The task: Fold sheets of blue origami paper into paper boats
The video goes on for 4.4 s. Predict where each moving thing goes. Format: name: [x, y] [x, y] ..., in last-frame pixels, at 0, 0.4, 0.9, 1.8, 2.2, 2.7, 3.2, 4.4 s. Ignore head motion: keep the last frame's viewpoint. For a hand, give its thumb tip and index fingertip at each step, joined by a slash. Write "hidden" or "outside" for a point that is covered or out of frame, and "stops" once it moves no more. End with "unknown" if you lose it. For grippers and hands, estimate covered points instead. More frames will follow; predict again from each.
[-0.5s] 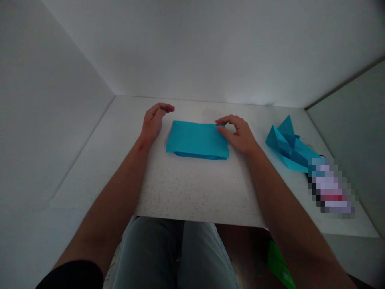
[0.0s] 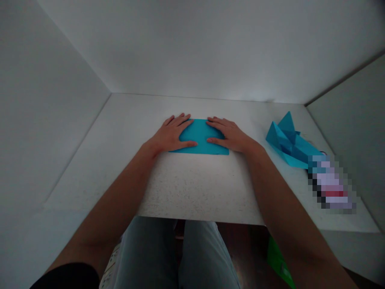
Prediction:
left hand: [196, 145]/[194, 121] [194, 136]/[189, 116] [191, 132]/[185, 116] [198, 146]/[199, 124] [197, 160]/[202, 137] [195, 155]/[202, 137] [190, 139]/[196, 132] [190, 130]/[183, 126]
right hand: [206, 141]/[204, 122] [209, 129]/[217, 114] [206, 133]/[210, 125] [204, 136]/[202, 126] [203, 150]/[201, 136] [207, 157]/[199, 134] [211, 139]/[208, 135] [211, 128]/[215, 126]

